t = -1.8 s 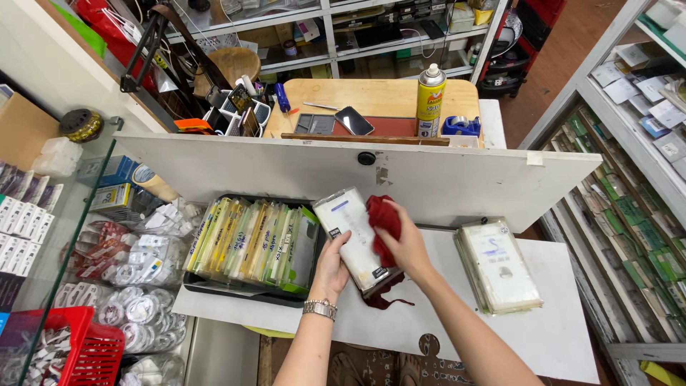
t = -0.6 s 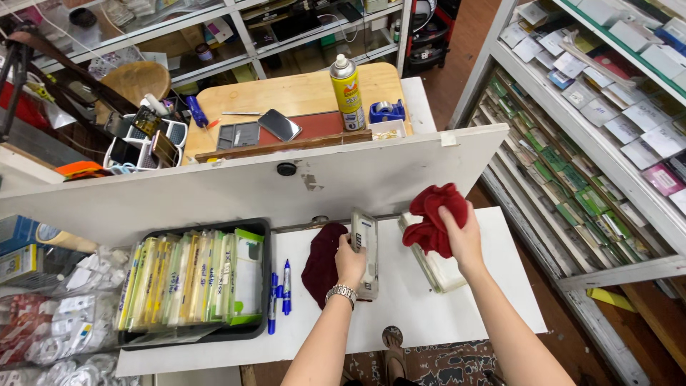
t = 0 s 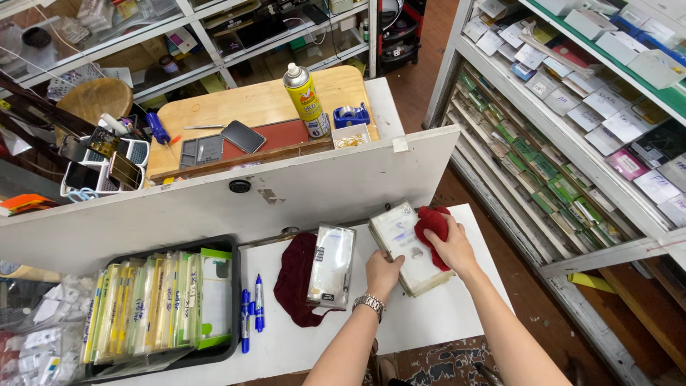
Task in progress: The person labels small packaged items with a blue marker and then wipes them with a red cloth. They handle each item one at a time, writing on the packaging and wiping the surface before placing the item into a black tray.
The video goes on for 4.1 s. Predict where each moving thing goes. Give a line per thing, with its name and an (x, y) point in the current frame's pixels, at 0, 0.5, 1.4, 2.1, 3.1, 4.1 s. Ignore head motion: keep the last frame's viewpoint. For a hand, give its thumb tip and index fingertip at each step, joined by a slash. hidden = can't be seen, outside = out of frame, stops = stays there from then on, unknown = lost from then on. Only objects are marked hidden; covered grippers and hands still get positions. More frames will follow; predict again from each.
red cloth: (433, 231) (403, 211) (380, 217) (376, 235) (346, 251) (319, 249)
white packet with blue writing: (408, 248) (399, 262) (349, 258) (355, 260) (324, 244) (315, 269)
left hand: (402, 258)/(390, 256) (385, 267)/(381, 249) (339, 270)/(339, 250) (331, 274)/(338, 256) (317, 259)/(317, 241) (300, 264)/(289, 247)
right hand: (425, 231)/(440, 214) (396, 229)/(401, 206) (378, 206)/(382, 194) (361, 224)/(361, 220) (349, 252)/(353, 225) (312, 263)/(320, 231)

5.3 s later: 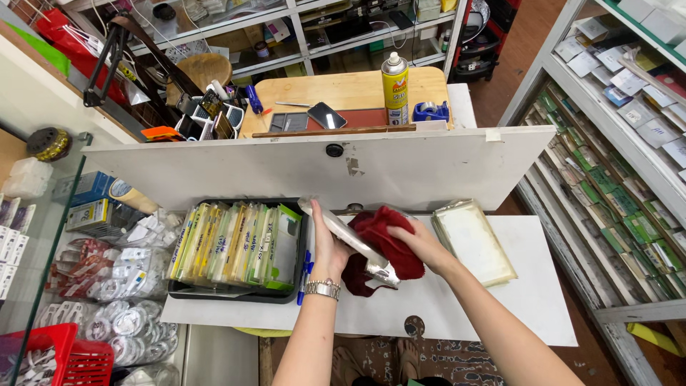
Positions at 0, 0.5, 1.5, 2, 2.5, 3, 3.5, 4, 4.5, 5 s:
red cloth: (390, 240) (398, 224) (464, 200) (524, 225) (496, 233) (478, 207) (435, 195) (390, 222) (408, 195) (382, 205)
white packet with blue writing: (343, 233) hidden (402, 209) (435, 213) (409, 248) stops
white packet in yellowed plastic: (473, 243) (473, 243) (473, 243) (473, 243) (501, 221) (485, 217) (411, 206) (376, 193) (385, 225) (363, 199)
left hand: (310, 202)/(337, 208) (339, 199)/(296, 195) (369, 235)/(365, 223) (388, 245)/(375, 223) (461, 239)/(446, 236) (434, 235)/(432, 219) (378, 219)/(377, 203) (337, 202)/(369, 197) (383, 232)/(382, 209) (360, 209)/(357, 191)
right hand: (389, 229)/(381, 225) (393, 237)/(390, 214) (460, 195)/(472, 187) (545, 209)/(544, 205) (495, 230)/(503, 224) (474, 214)/(485, 189) (428, 191)/(436, 174) (360, 236)/(366, 204) (404, 192)/(414, 174) (370, 219)/(381, 191)

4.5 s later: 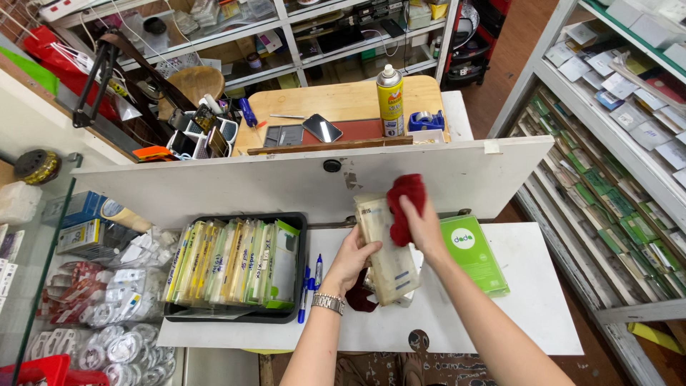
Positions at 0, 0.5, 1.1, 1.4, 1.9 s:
red cloth: (406, 206) (381, 217) (389, 223) (400, 220) (405, 188)
white packet in yellowed plastic: (386, 248) (360, 220) (373, 225) (374, 216) (385, 237)
left hand: (382, 244)/(380, 221) (358, 222)/(355, 203) (360, 201)/(361, 194) (393, 237)/(373, 206) (381, 263)/(382, 219)
right hand: (402, 203)/(411, 184) (369, 232)/(379, 203) (387, 217)/(379, 219) (397, 210)/(390, 209) (396, 193)/(410, 171)

